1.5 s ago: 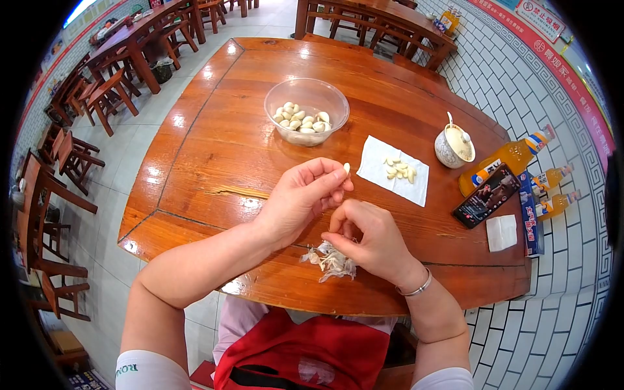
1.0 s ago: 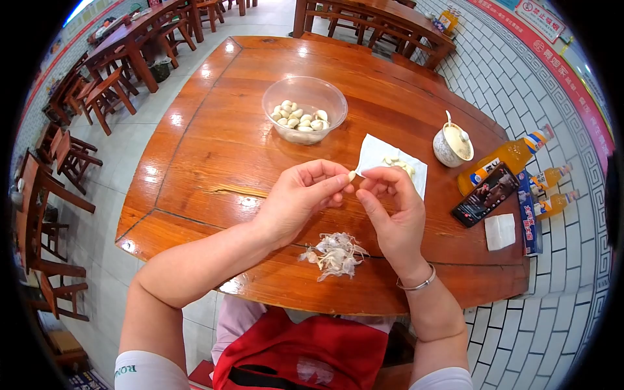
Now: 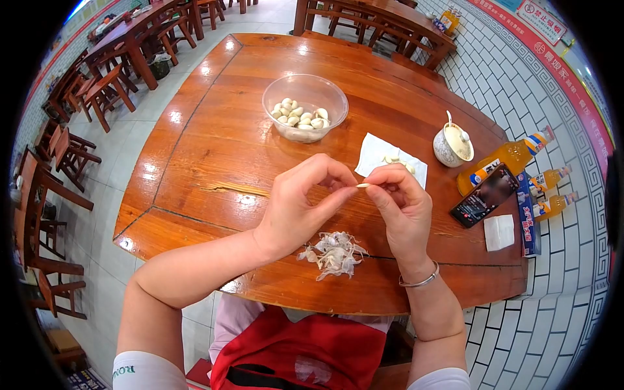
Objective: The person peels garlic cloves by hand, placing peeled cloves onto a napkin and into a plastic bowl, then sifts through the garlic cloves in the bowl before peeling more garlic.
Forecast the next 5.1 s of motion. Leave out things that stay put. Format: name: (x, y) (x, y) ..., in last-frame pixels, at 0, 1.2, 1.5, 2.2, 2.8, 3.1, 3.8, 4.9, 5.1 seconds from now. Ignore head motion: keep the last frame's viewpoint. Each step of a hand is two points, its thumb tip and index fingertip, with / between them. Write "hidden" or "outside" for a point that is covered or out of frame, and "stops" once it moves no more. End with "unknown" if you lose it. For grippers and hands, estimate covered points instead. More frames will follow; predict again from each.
small slender garlic clove: (363, 185) (358, 193) (359, 194) (361, 193) (376, 182) (380, 182) (373, 192) (359, 188) (359, 188)
left hand: (349, 191)/(345, 180) (343, 189)/(349, 180) (349, 196)/(350, 185) (342, 192)/(347, 185) (354, 207)/(357, 199) (357, 217)/(361, 211) (362, 207)/(361, 193) (351, 180)/(352, 183) (351, 182)/(353, 185)
right hand: (368, 189)/(370, 183) (362, 197)/(362, 191) (367, 194)/(362, 183) (368, 194)/(365, 187) (384, 181)/(378, 177) (388, 178)/(380, 171) (378, 183)/(375, 182) (366, 190)/(362, 185) (368, 190)/(361, 185)

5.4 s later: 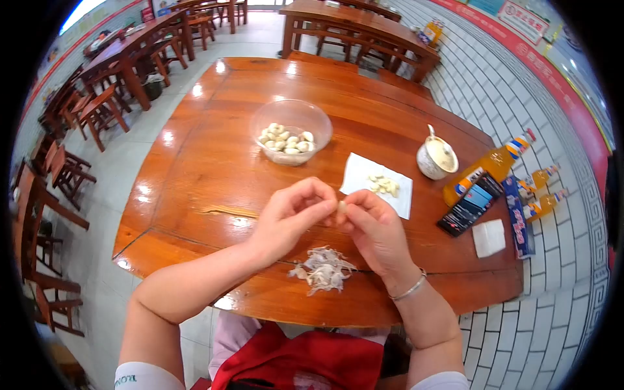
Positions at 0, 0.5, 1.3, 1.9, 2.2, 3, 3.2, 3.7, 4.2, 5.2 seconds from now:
right hand: (354, 205)/(347, 202) (341, 214)/(344, 204) (351, 209)/(346, 203) stops

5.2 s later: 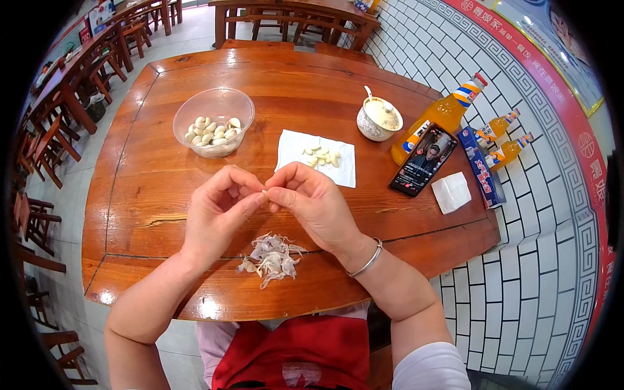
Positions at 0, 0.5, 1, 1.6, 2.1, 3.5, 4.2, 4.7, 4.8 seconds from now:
small slender garlic clove: (265, 193) (263, 192) (264, 193) (262, 193) (263, 194) (267, 191) (267, 190) (276, 182) (276, 182)
left hand: (260, 194)/(259, 189) (255, 189)/(255, 188) (253, 187)/(257, 188) (256, 188)/(256, 190) (256, 188)/(257, 189) (249, 182)/(261, 188) (257, 191)/(259, 192) (245, 182)/(256, 201) (251, 189)/(255, 204)
right hand: (274, 190)/(271, 184) (269, 195)/(269, 190) (271, 191)/(267, 190) (266, 196)/(266, 191) (267, 197)/(267, 194) (274, 190)/(270, 187) (275, 188)/(272, 186) (283, 180)/(275, 181) (282, 180)/(274, 183)

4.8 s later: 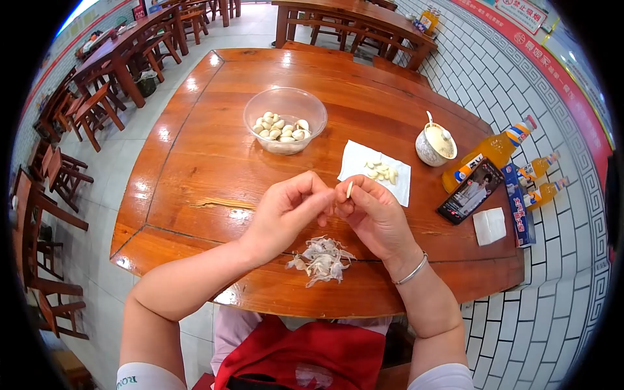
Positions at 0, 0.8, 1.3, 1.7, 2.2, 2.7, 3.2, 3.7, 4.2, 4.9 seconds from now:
small slender garlic clove: (349, 189) (346, 195) (337, 196) (337, 198) (336, 200) (353, 192) (350, 183) (344, 188) (337, 193) (331, 198)
left hand: (327, 192)/(327, 206) (329, 202)/(328, 198) (329, 194)/(331, 192) (328, 193)/(328, 194) (329, 197)/(330, 201) (327, 193)/(329, 198) (349, 241)/(336, 234) (350, 262)/(347, 252) (352, 255)/(341, 246) (344, 232)/(350, 223)
right hand: (355, 189)/(347, 189) (355, 192)/(350, 191) (345, 198)/(344, 196) (343, 197)/(341, 195) (341, 198)/(340, 196) (359, 189)/(349, 190) (357, 184)/(344, 174) (353, 187)/(345, 185) (345, 194)/(331, 189) (340, 198)/(334, 194)

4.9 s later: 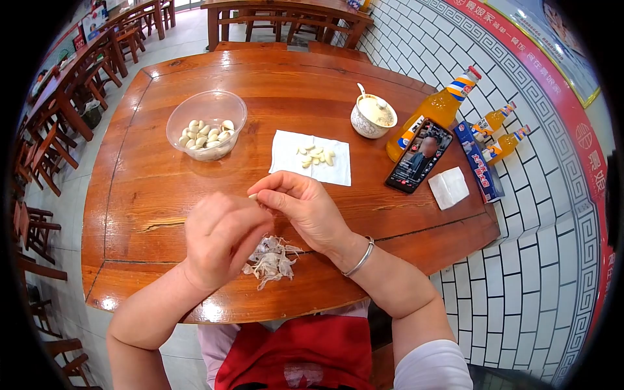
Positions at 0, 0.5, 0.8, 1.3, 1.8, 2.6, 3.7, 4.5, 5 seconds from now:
small slender garlic clove: (253, 196) (254, 195) (254, 194) (255, 193) (255, 193) (258, 193) (259, 203) (307, 143) hidden
left hand: (271, 229)/(268, 219) (252, 204)/(249, 190) (251, 204)/(244, 198) (241, 190)/(244, 189) (247, 198)/(247, 190) (253, 199)/(244, 198) (251, 195)/(251, 202) (258, 202)/(254, 208) (270, 229)/(270, 223)
right hand: (262, 194)/(255, 191) (263, 194)/(257, 195) (264, 195)/(256, 200) (262, 195)/(254, 199) (265, 194)/(262, 198) (266, 194)/(273, 192) (263, 192)/(263, 202) (313, 140)/(310, 144) (314, 146)/(318, 146)

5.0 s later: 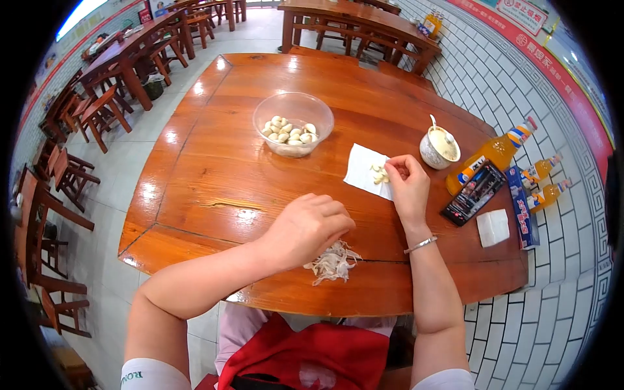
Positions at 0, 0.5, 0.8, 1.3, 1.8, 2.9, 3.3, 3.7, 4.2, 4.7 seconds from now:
left hand: (342, 231)/(344, 226) (348, 233)/(345, 227) (345, 215)/(351, 209) (280, 108)/(283, 101) (291, 122)/(292, 116) (343, 184)/(341, 175) (349, 189)/(342, 177) (348, 191)/(342, 178) (344, 186)/(340, 176) (342, 188)/(339, 178)
right hand: (389, 165)/(392, 166) (386, 168)/(389, 165) (385, 165)/(388, 165) (378, 169)/(383, 170) (377, 169)/(382, 170) (354, 184)/(355, 178) (353, 182)/(353, 177) (353, 183)/(352, 185) stops

